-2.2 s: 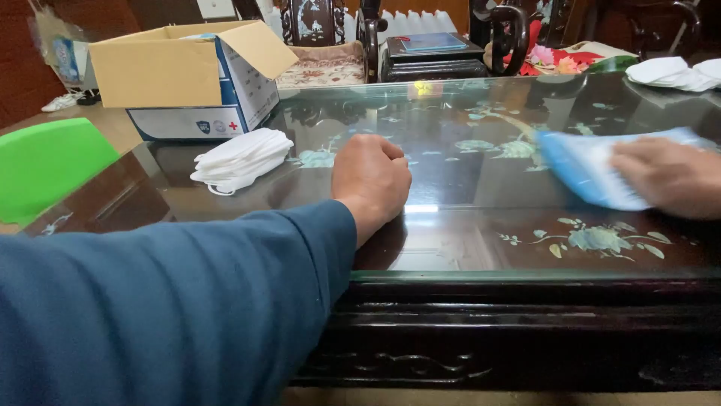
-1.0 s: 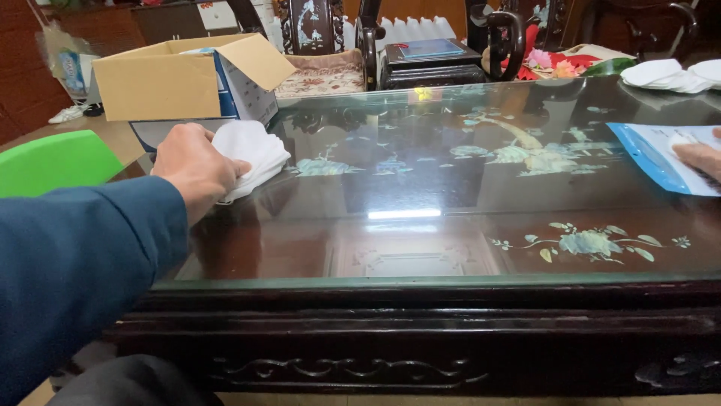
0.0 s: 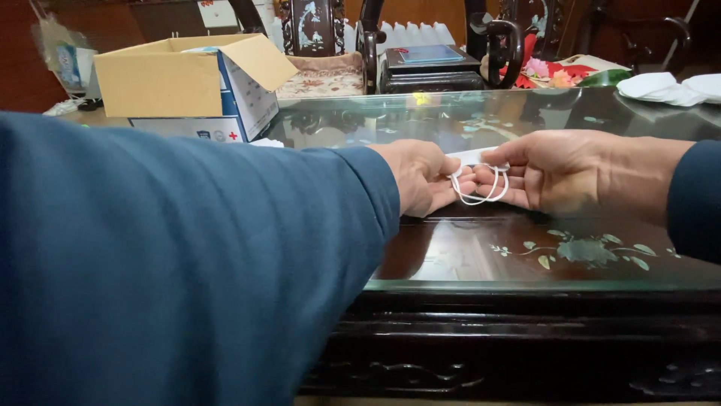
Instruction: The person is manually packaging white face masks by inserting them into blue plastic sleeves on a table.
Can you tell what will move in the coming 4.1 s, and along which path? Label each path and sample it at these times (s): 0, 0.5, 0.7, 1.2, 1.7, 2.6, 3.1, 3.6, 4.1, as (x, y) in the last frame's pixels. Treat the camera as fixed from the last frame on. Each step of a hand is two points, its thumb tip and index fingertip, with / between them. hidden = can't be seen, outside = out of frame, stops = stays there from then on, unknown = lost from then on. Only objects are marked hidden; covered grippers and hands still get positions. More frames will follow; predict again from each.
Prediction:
blue and white plastic sleeve: (682, 168) (682, 168) (682, 168) (665, 169) (660, 169) (512, 168) (526, 199) (534, 209) (527, 205)
white folded face mask: (471, 159) (462, 162) (465, 159) (462, 163) (454, 173) (474, 174) hidden hidden hidden
left hand: (454, 168)/(463, 167) (448, 170)/(458, 172) (451, 176)/(460, 177) (395, 129)/(446, 164) (438, 169)/(439, 160) (457, 170)/(458, 172) (521, 168)/(518, 173) (475, 228)/(488, 219) (453, 227)/(470, 222)
right hand: (480, 157)/(473, 165) (478, 160)/(468, 173) (483, 162)/(470, 174) (483, 166)/(475, 174) (632, 148)/(663, 146) (522, 148)/(517, 175) (513, 153)/(503, 183) (521, 148)/(527, 188) (514, 163)/(480, 169)

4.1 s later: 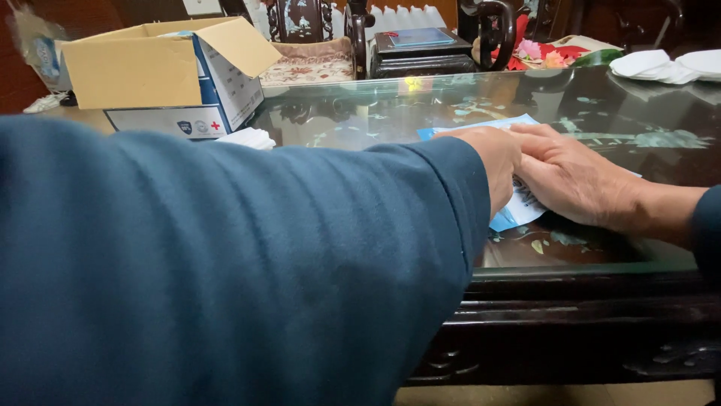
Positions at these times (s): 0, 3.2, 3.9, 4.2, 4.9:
blue and white plastic sleeve: (518, 192) (668, 155) stops
white folded face mask: hidden (395, 33) (450, 136) (449, 126) (459, 153)
left hand: (445, 216)/(462, 211) (362, 50)/(355, 65) (456, 153)/(457, 153) (454, 157)/(457, 155) (445, 144)/(445, 142)

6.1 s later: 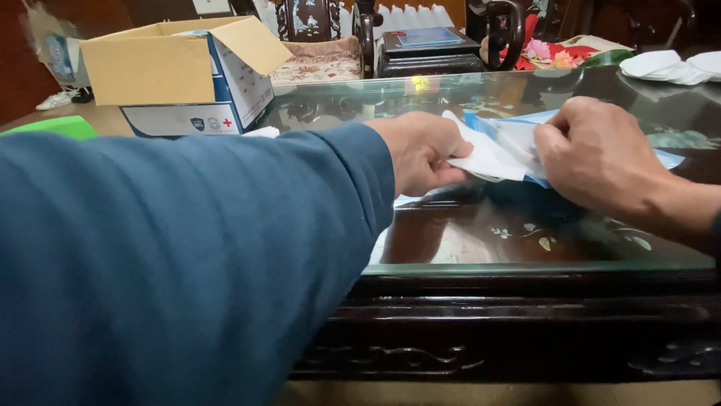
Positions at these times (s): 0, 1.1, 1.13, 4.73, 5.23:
blue and white plastic sleeve: (530, 144) (546, 172) (548, 173) hidden hidden
white folded face mask: hidden hidden hidden (228, 135) (223, 121)
left hand: (469, 151)/(467, 145) (496, 180)/(504, 163) (496, 186)/(501, 171) (234, 169)/(205, 148) (216, 133)/(188, 123)
right hand: (547, 131)/(542, 162) (537, 131)/(550, 180) (537, 132)/(539, 177) unknown

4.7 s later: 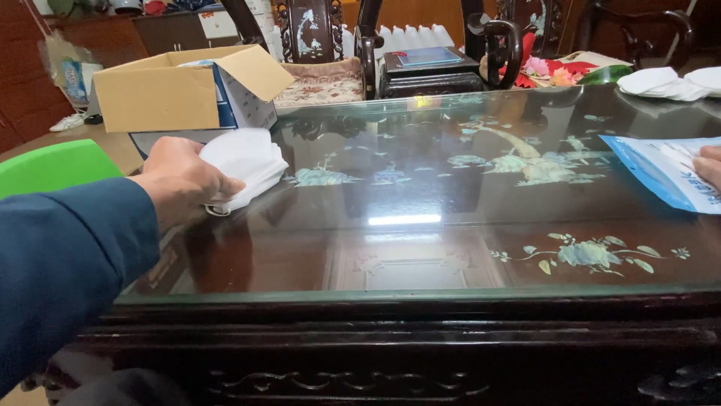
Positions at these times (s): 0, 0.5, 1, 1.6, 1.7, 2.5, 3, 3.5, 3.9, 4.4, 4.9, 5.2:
blue and white plastic sleeve: hidden hidden (676, 144) (676, 144) (676, 144) (676, 144) (676, 144) (676, 144) (681, 169) (667, 156) (530, 160) (538, 164)
white folded face mask: (239, 155) (234, 142) (467, 117) (461, 157) (465, 159) (463, 159) (475, 136) (462, 168) (459, 166) (459, 167) (481, 155) (465, 167)
left hand: (244, 188)/(217, 167) (228, 154)/(201, 145) (435, 121)/(426, 128) (449, 164)/(453, 168) (448, 164)/(453, 166) (449, 165)/(456, 169) (450, 173)/(459, 165) (450, 161)/(451, 155) (443, 169)/(448, 161) (441, 169)/(447, 162) (459, 153)/(468, 143) (448, 164)/(458, 155)

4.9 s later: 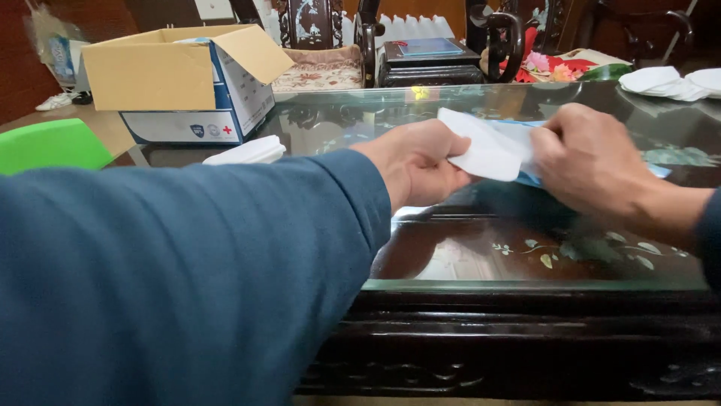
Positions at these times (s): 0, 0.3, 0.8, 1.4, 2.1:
blue and white plastic sleeve: (535, 152) (546, 157) (521, 179) (522, 184) (517, 185)
white folded face mask: (482, 147) (466, 159) hidden hidden hidden
left hand: (461, 144)/(469, 134) (449, 155)/(459, 146) (483, 181)/(481, 173) (431, 200)/(450, 205) (454, 225)/(460, 213)
right hand: (541, 133)/(546, 170) (489, 140)/(494, 166) (513, 138)/(526, 180) (518, 143)/(540, 183) (505, 150)/(492, 164)

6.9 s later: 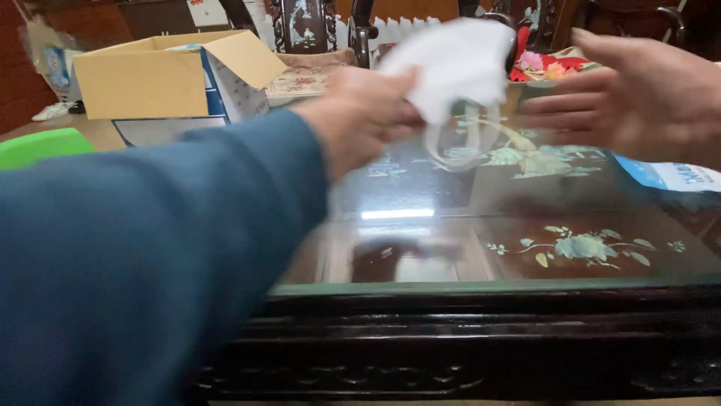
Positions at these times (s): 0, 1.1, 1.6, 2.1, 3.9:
blue and white plastic sleeve: (674, 175) hidden hidden hidden (512, 175)
white folded face mask: (448, 65) (456, 130) (459, 157) (457, 155) hidden
left hand: (388, 68)/(398, 90) (446, 159)/(449, 159) (433, 147)/(449, 149) (439, 150)/(448, 147) (480, 186)/(489, 167)
right hand: (570, 53)/(561, 80) (464, 152)/(457, 161) (474, 151)/(463, 158) (552, 126)/(527, 134) (506, 135)/(510, 170)

